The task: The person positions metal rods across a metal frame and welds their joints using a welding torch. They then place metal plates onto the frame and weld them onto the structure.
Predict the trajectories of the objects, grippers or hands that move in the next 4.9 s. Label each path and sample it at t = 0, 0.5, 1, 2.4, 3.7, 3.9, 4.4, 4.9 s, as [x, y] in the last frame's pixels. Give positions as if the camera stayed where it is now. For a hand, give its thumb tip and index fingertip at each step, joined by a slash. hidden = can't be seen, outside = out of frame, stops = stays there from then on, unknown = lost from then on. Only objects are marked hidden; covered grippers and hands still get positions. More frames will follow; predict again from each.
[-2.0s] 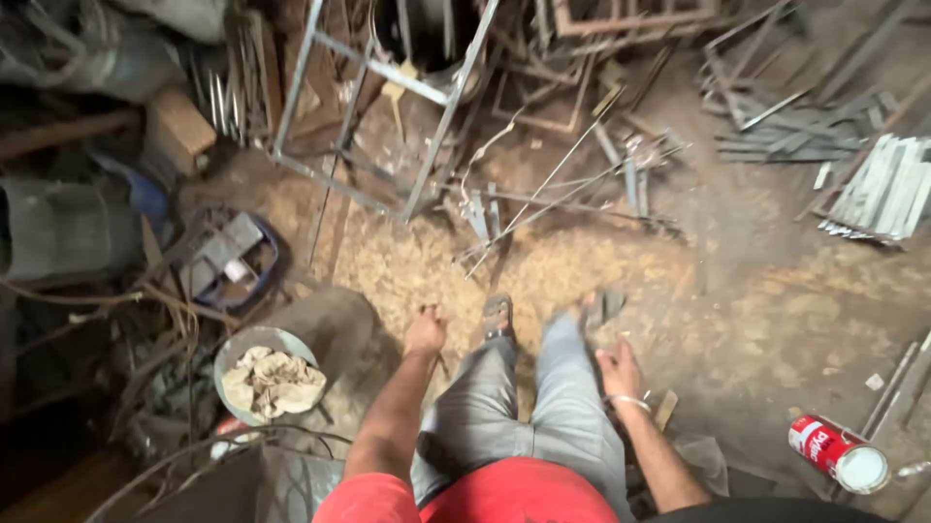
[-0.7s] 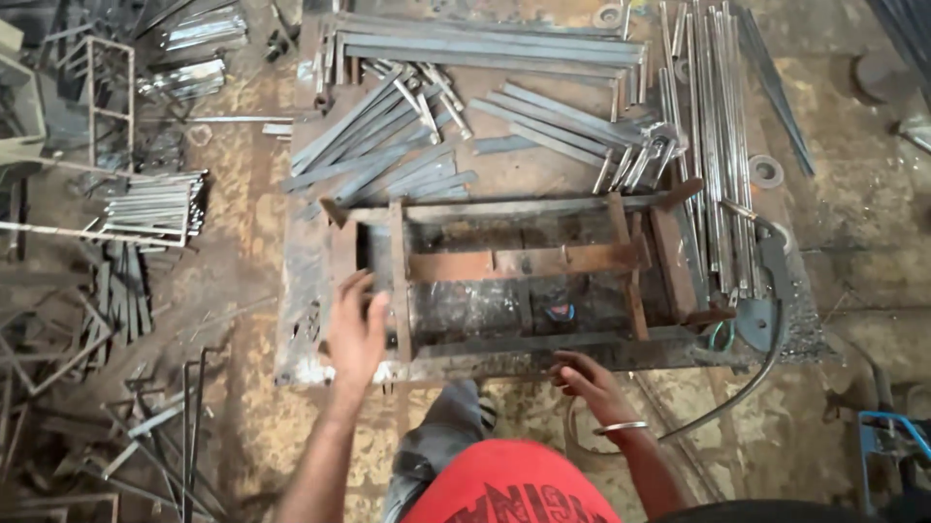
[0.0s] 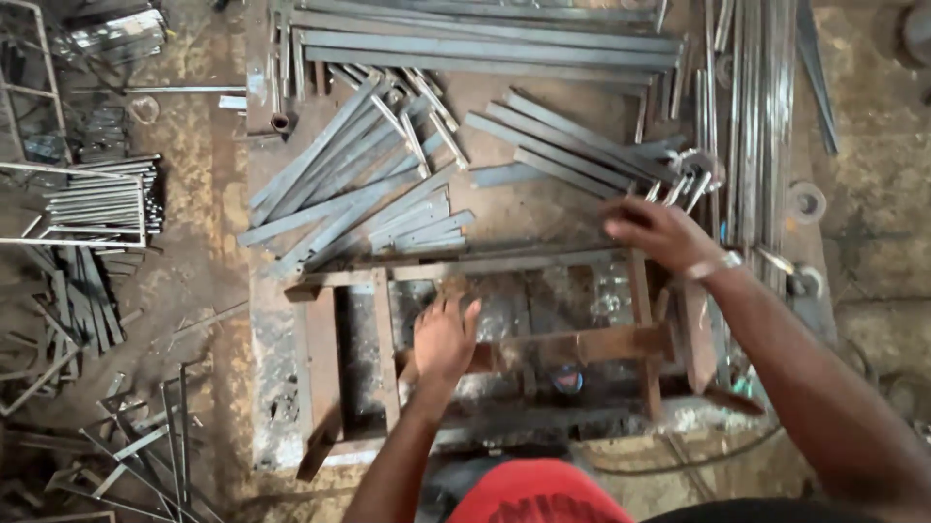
long flat metal bar with rod ends: [480, 62] [480, 62] [523, 69] [536, 335] [497, 326] [502, 326] [511, 337] [492, 343]
left hand: [477, 305]/[458, 293] [476, 291]/[452, 288] [477, 296]/[452, 299] [365, 291]/[371, 278] [353, 277]/[353, 272] [345, 283]/[355, 282] [340, 296]/[315, 277] [330, 273]/[336, 269]
right hand: [609, 229]/[604, 211] [513, 67]/[520, 29] [521, 87]/[524, 56] [542, 333]/[556, 323] [525, 353]/[531, 342] [533, 356]/[542, 334] [584, 382]/[609, 360] [589, 387]/[596, 382]

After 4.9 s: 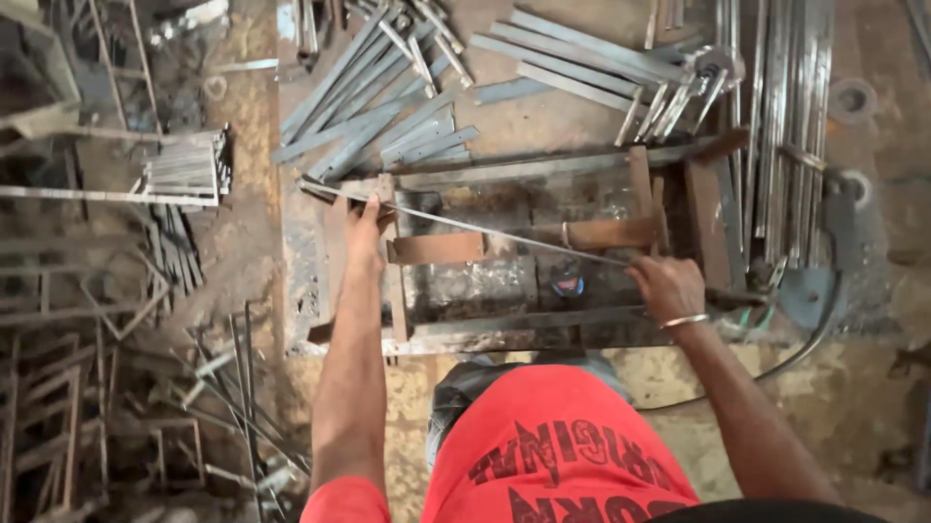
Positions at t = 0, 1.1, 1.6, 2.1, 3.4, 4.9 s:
long flat metal bar with rod ends: [524, 241] [496, 177] [520, 226] [475, 202] [502, 207] [493, 216]
left hand: [372, 196]/[379, 196] [298, 141]/[334, 140] [361, 290]/[362, 277] [366, 274]/[355, 261] [328, 287]/[345, 283] [348, 277]/[355, 278]
right hand: [627, 275]/[635, 271] [731, 228]/[752, 241] [695, 163]/[700, 161] unknown

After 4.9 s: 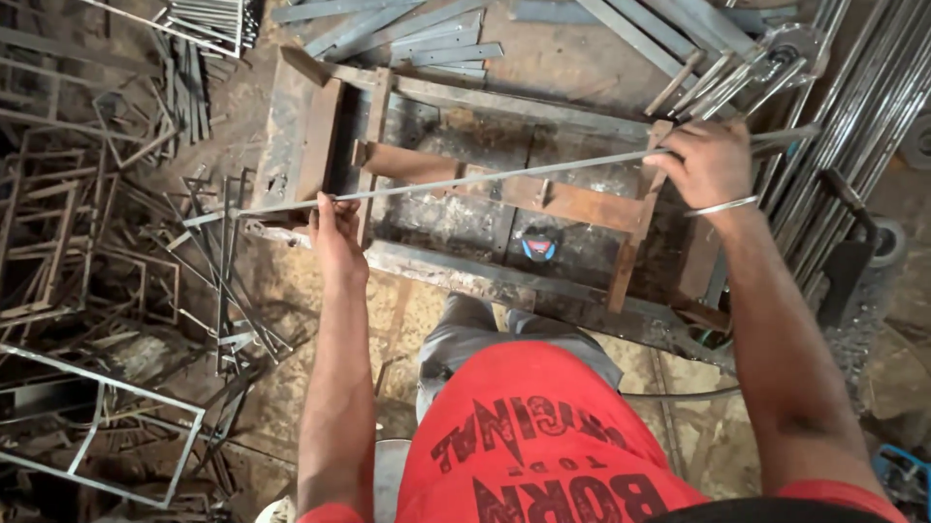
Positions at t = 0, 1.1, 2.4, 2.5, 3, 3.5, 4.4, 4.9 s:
long flat metal bar with rod ends: [495, 176] [505, 189] [504, 184] [504, 184] [506, 190] [501, 194] stops
left hand: [318, 199]/[329, 200] [338, 213]/[349, 215] [383, 126]/[358, 126] [381, 128]/[355, 127] [381, 136]/[359, 127] [385, 139]/[372, 128] [499, 196]/[500, 161] [502, 196]/[498, 162]
right hand: [646, 159]/[668, 154] [629, 171]/[641, 159] [658, 85]/[679, 58] [664, 81]/[686, 41] [644, 124]/[669, 116] [658, 128]/[679, 132] [594, 119]/[627, 133] [599, 111]/[626, 118]

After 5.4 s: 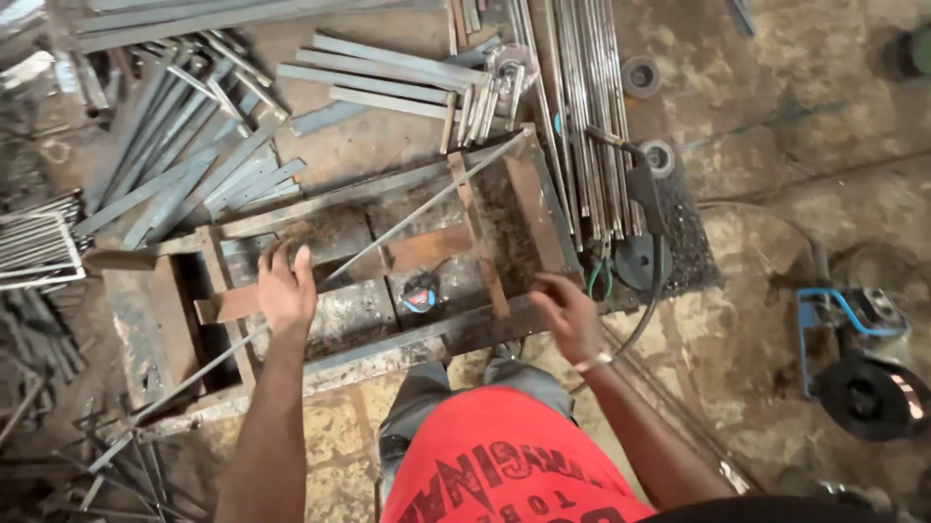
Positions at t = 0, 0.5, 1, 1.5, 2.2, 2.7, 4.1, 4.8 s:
short flat metal bar with rod end: hidden [160, 194] [160, 194] [160, 194] [160, 194] [186, 213] [124, 229] [198, 271]
left hand: [310, 252]/[294, 240] [331, 236]/[320, 260] [343, 222]/[327, 242] [332, 236]/[328, 246] [187, 182]/[178, 180] [201, 185]/[207, 184] [103, 219]/[148, 210] [198, 246]/[212, 245]
right hand: [534, 293]/[539, 277] [553, 208]/[554, 198] [374, 78]/[387, 66] [323, 235]/[330, 214] [347, 242]/[378, 229] [351, 238]/[383, 226] [324, 202]/[335, 198] [295, 284]/[288, 274]

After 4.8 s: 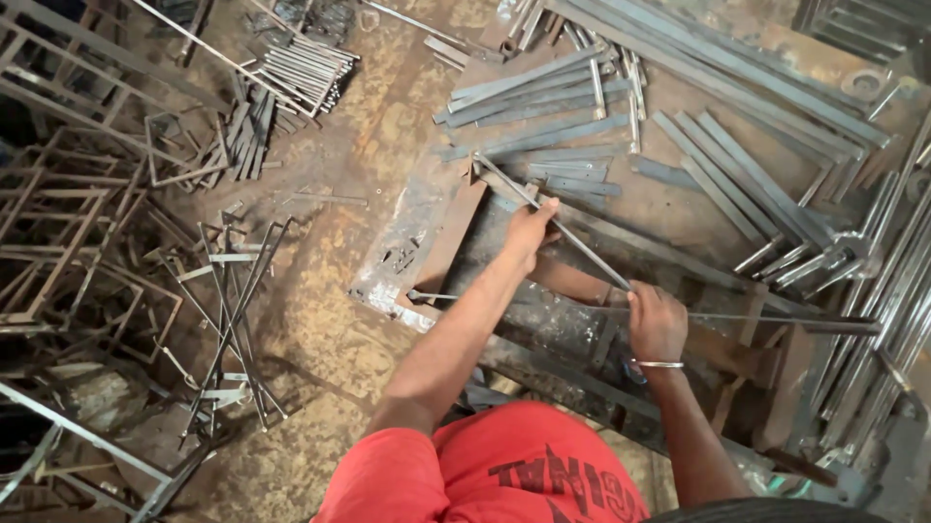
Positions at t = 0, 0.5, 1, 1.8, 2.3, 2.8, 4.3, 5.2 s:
left hand: [554, 203]/[554, 209] [546, 207]/[541, 207] [526, 201]/[525, 205] [615, 283]/[613, 262] [604, 282]/[596, 261] [609, 285]/[598, 262] [596, 272]/[594, 259] [598, 268]/[593, 254]
right hand: [629, 295]/[632, 285] [625, 300]/[629, 292] [638, 318]/[642, 313] [632, 310]/[633, 307] [654, 330]/[669, 323] [628, 304]/[637, 300] [614, 331]/[632, 296] [618, 326]/[638, 291]

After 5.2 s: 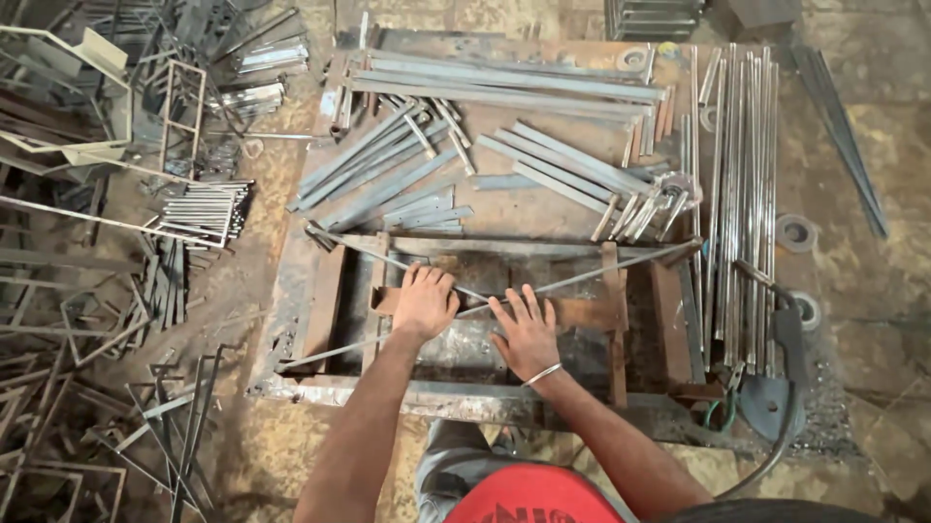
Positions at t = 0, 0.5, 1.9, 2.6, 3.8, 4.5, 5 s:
welding torch: [787, 331] [787, 331] hidden [644, 381] [570, 378] [567, 377] [582, 369]
right hand: [492, 338]/[491, 300] [490, 340]/[487, 302] [784, 373]/[788, 383] [670, 417]/[660, 432] [572, 382]/[574, 400] [570, 380]/[571, 398] [590, 386]/[585, 400]

